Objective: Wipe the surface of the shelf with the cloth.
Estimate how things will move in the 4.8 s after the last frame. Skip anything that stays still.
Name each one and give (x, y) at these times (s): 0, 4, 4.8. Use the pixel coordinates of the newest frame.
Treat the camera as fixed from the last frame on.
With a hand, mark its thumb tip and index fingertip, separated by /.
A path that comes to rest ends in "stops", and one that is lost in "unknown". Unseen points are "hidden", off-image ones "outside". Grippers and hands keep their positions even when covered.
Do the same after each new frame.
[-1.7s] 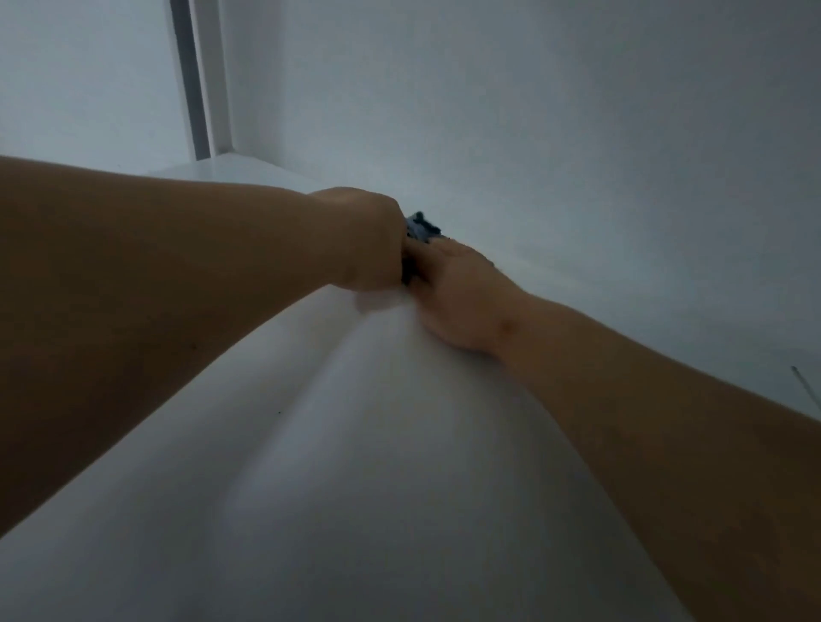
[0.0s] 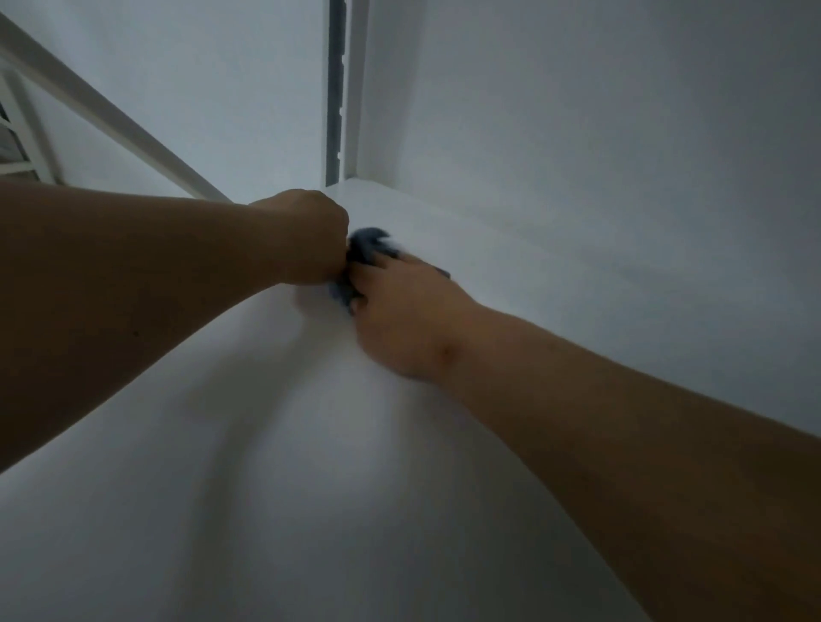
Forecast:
blue cloth: (362, 254) (49, 349) outside
left hand: (330, 243)/(328, 245) (103, 245)/(89, 263) (127, 263)/(98, 256)
right hand: (357, 292)/(346, 279) (87, 339)/(38, 319) outside

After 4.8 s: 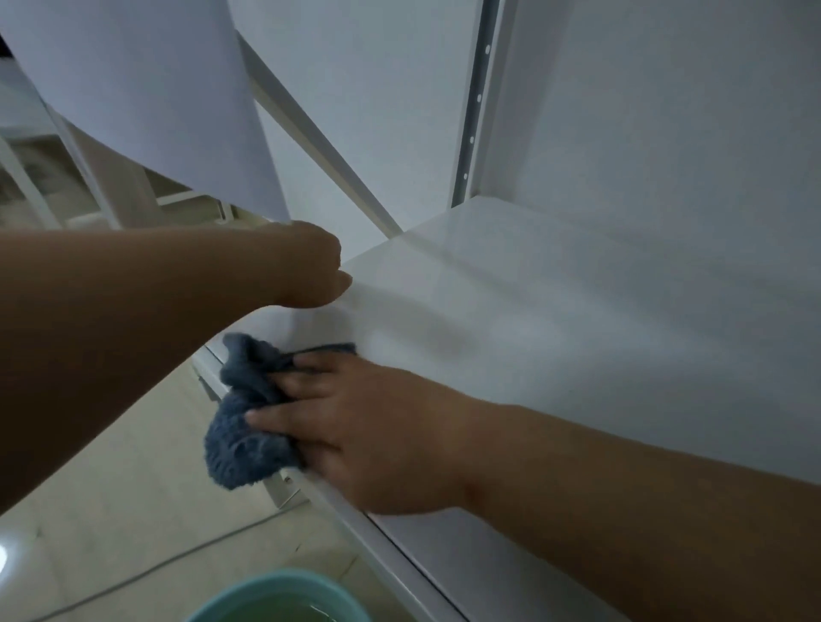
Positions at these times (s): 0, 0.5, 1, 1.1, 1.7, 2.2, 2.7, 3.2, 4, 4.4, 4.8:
blue cloth: (260, 408) (490, 321) (397, 411) (478, 354) (360, 405) (432, 451) (629, 488) outside (331, 444) (247, 336) (265, 388)
left hand: (353, 268)/(327, 263) (413, 284)/(399, 287) (426, 298)/(411, 297) (447, 304)/(435, 303) (480, 329)/(467, 333) (504, 372)/(499, 358) (562, 473)/(597, 472) (621, 580)/(631, 566) (290, 431)/(315, 415) (207, 347)/(215, 348) unknown
right hand: (298, 425)/(261, 390) (504, 349)/(483, 326) (434, 454)/(407, 403) (508, 379)/(480, 342) (331, 474)/(343, 401) (439, 468)/(431, 412) (595, 561)/(584, 446) outside (330, 529)/(278, 466) (183, 398)/(187, 351) (233, 427)/(218, 371)

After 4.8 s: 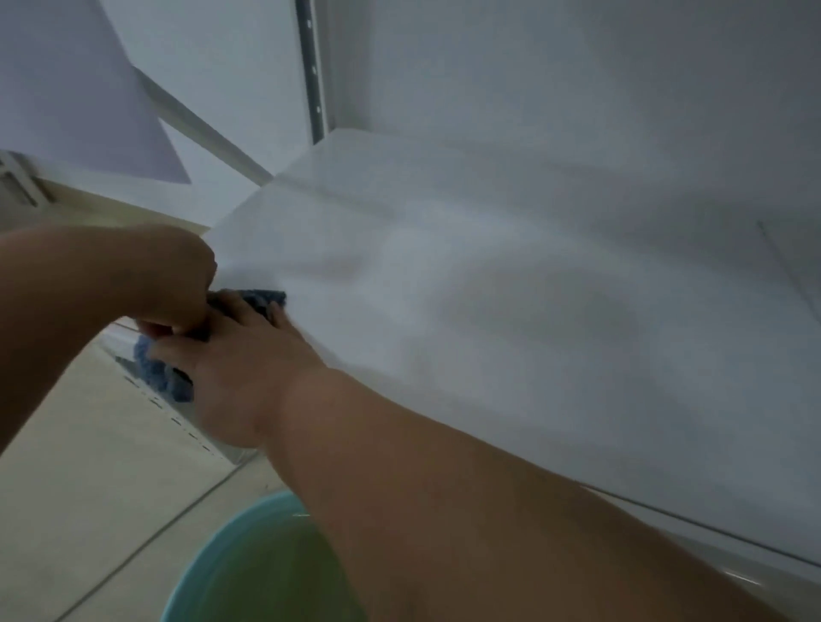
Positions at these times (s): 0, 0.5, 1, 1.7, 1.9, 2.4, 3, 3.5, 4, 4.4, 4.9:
blue cloth: (199, 336) (476, 438) outside outside outside outside outside outside outside outside outside
right hand: (184, 372)/(147, 335) (491, 457)/(437, 408) outside/(791, 500) outside outside outside outside outside outside outside outside

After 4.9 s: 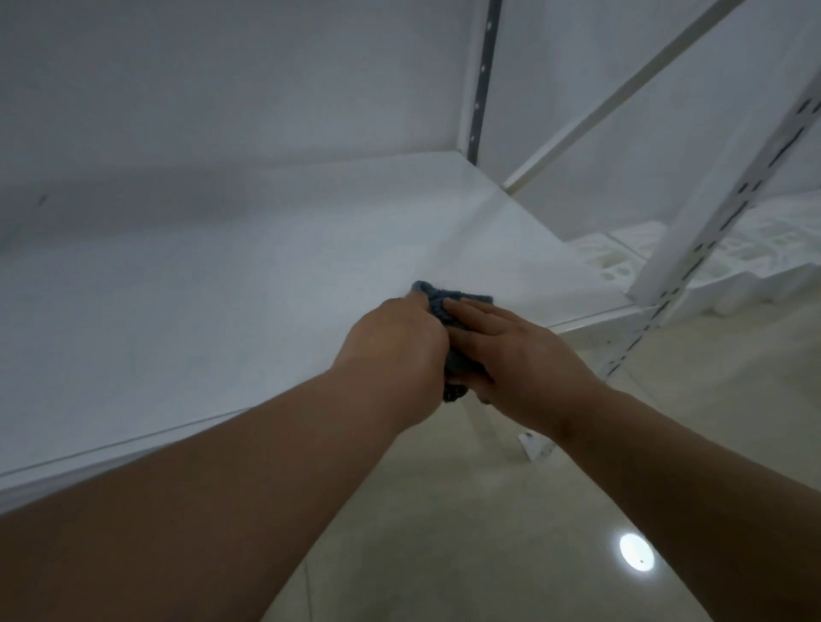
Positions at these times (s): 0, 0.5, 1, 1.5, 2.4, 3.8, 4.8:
blue cloth: (449, 333) (598, 290) (573, 291) (370, 341) outside outside hidden
left hand: (452, 362)/(432, 312) (593, 322)/(582, 297) (561, 325)/(559, 309) (356, 383)/(362, 355) outside outside unknown
right hand: (452, 372)/(430, 329) (594, 329)/(570, 301) (570, 353)/(552, 308) (402, 418)/(375, 357) outside outside outside

